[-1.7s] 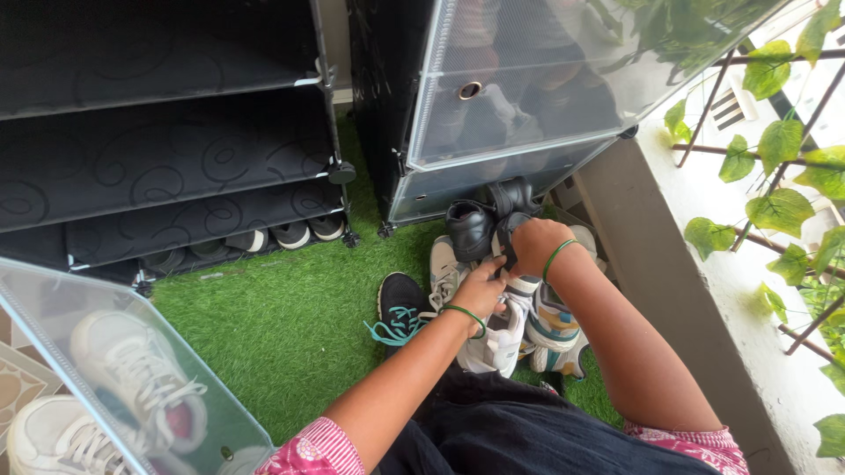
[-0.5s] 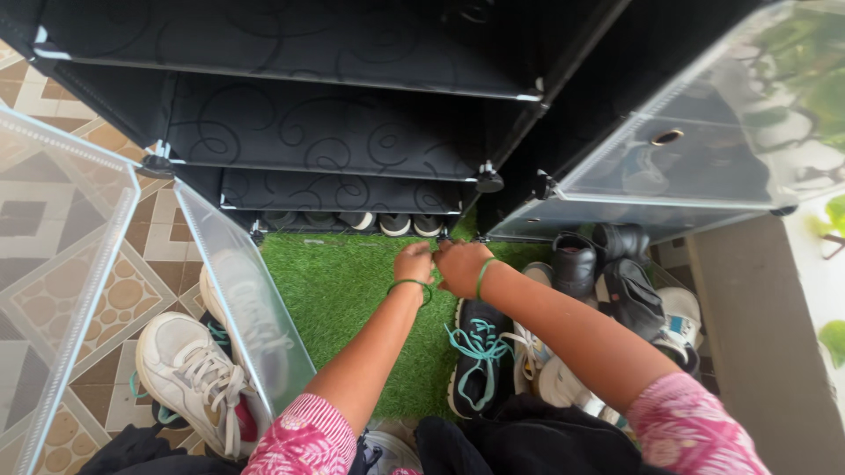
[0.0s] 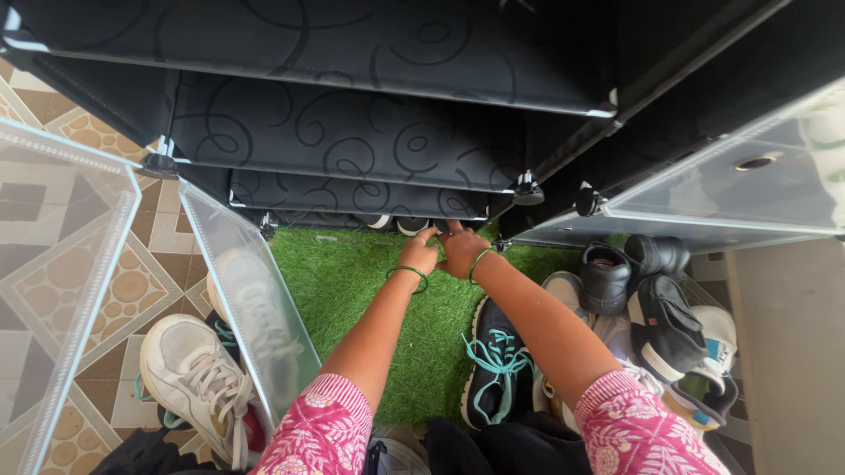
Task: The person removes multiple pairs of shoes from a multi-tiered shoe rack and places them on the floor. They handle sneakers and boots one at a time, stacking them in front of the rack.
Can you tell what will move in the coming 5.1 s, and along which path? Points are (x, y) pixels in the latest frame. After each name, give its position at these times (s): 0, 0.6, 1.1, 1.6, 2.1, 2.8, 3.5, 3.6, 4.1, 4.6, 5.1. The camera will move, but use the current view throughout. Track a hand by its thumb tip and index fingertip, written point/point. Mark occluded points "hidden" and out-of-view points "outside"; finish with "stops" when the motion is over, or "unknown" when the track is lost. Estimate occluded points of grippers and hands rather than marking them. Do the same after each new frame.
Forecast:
black strap sneaker with white sole: (449, 227) (439, 235) (447, 242) (463, 276) (619, 342) (788, 401) (757, 394) (735, 405) stops
small red and white patterned shoe: (631, 473) (631, 473) (631, 473) (631, 473) (631, 473) (631, 473) (631, 473) (631, 473) (583, 435) outside (467, 436)
left hand: (436, 245)/(436, 226) (429, 244)/(431, 239) (432, 243)/(417, 244) (453, 264)/(453, 271) (576, 332)/(560, 308) (717, 422)/(716, 384) (654, 446)/(666, 413) (647, 440)/(661, 408) (610, 449)/(614, 422) (602, 431)/(602, 436) (401, 206)/(410, 205)
right hand: (440, 270)/(442, 238) (438, 259)/(437, 246) (437, 280)/(433, 266) (473, 330)/(455, 290) (613, 403)/(611, 362) (729, 437)/(749, 424) (668, 409)/(694, 394) (653, 413)/(694, 407) (590, 428)/(609, 427) outside outside/(462, 453)

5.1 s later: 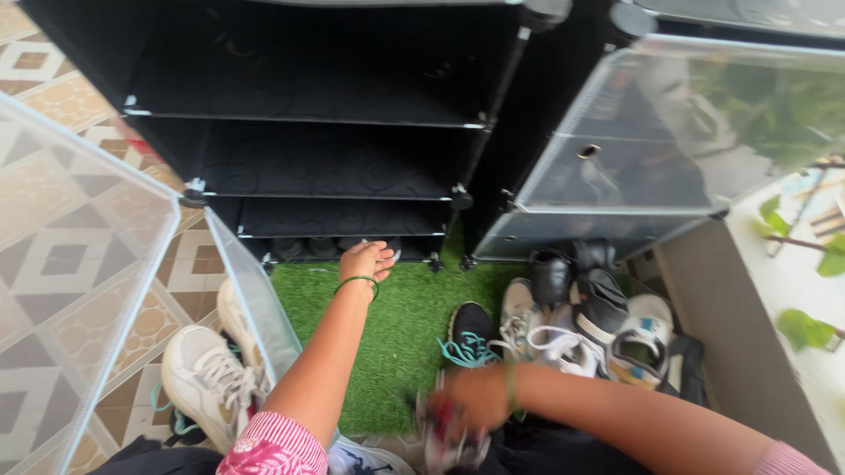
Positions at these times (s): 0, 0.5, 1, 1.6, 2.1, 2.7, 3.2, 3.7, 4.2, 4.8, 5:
black strap sneaker with white sole: (385, 253) (385, 253) (374, 262) (385, 270) (387, 285) (479, 296) (611, 289) (635, 313) (648, 318) stops
small red and white patterned shoe: (449, 425) (395, 437) stops
left hand: (377, 243)/(385, 243) (370, 265)/(372, 265) (376, 286)/(375, 263) (379, 286)/(371, 290) (391, 299)/(389, 308) (461, 286)/(462, 294) (582, 303)/(583, 286) (610, 338)/(612, 312) (538, 316)/(544, 304) (371, 266)/(366, 260) (365, 277)/(359, 256)
right hand: (460, 438)/(436, 417) (407, 311)/(402, 290) (387, 292)/(383, 277) (379, 322)/(379, 313) (396, 332)/(388, 309) (487, 330)/(469, 306) (588, 315)/(597, 285) (627, 322)/(634, 304) (612, 307)/(622, 281) (409, 312)/(403, 285) (383, 310)/(381, 281)

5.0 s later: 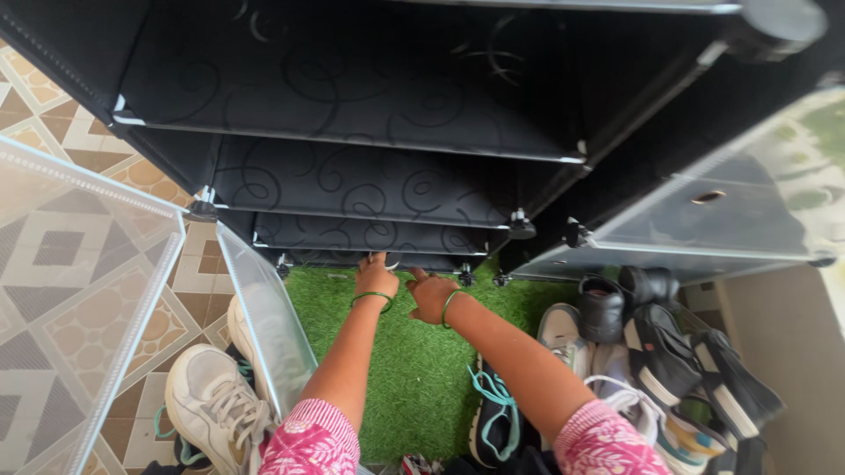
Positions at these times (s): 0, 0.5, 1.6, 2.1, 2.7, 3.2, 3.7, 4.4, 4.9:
black strap sneaker with white sole: (385, 260) (390, 264) (447, 294) (596, 355) outside (806, 448) (779, 448) stops
left hand: (389, 273)/(383, 247) (393, 286)/(391, 258) (428, 292)/(427, 294) (530, 333)/(503, 307) (775, 461)/(759, 406) outside/(738, 431) (704, 456)/(709, 416) (559, 336)/(565, 318) (389, 255)/(379, 245)
right hand: (412, 318)/(409, 284) (397, 305)/(396, 273) (443, 355)/(440, 327) (580, 451)/(553, 391) outside outside (707, 457)/(711, 436) (578, 380)/(570, 337) (415, 329)/(408, 285)

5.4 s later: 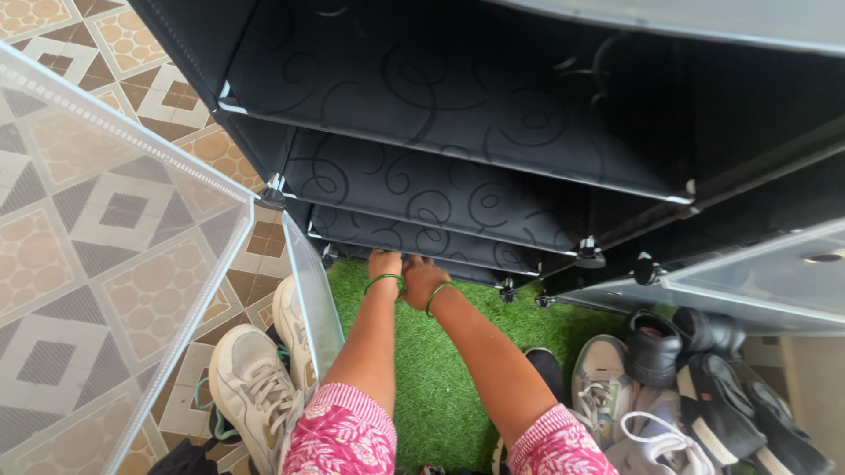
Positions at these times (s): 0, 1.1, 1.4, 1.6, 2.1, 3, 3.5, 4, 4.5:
black lace-up shoe: (397, 260) (414, 276) (441, 304) (475, 323) (610, 370) outside outside outside outside
left hand: (395, 240)/(391, 239) (415, 285)/(410, 284) (442, 300)/(438, 303) (470, 308)/(465, 312) (566, 351)/(559, 347) outside outside/(789, 466) (614, 347)/(620, 334) (420, 257)/(413, 248)
right hand: (401, 297)/(407, 268) (424, 342)/(428, 325) (453, 365)/(453, 339) (488, 382)/(484, 350) (598, 428)/(595, 381) outside outside (701, 423)/(719, 399) (488, 368)/(480, 316)

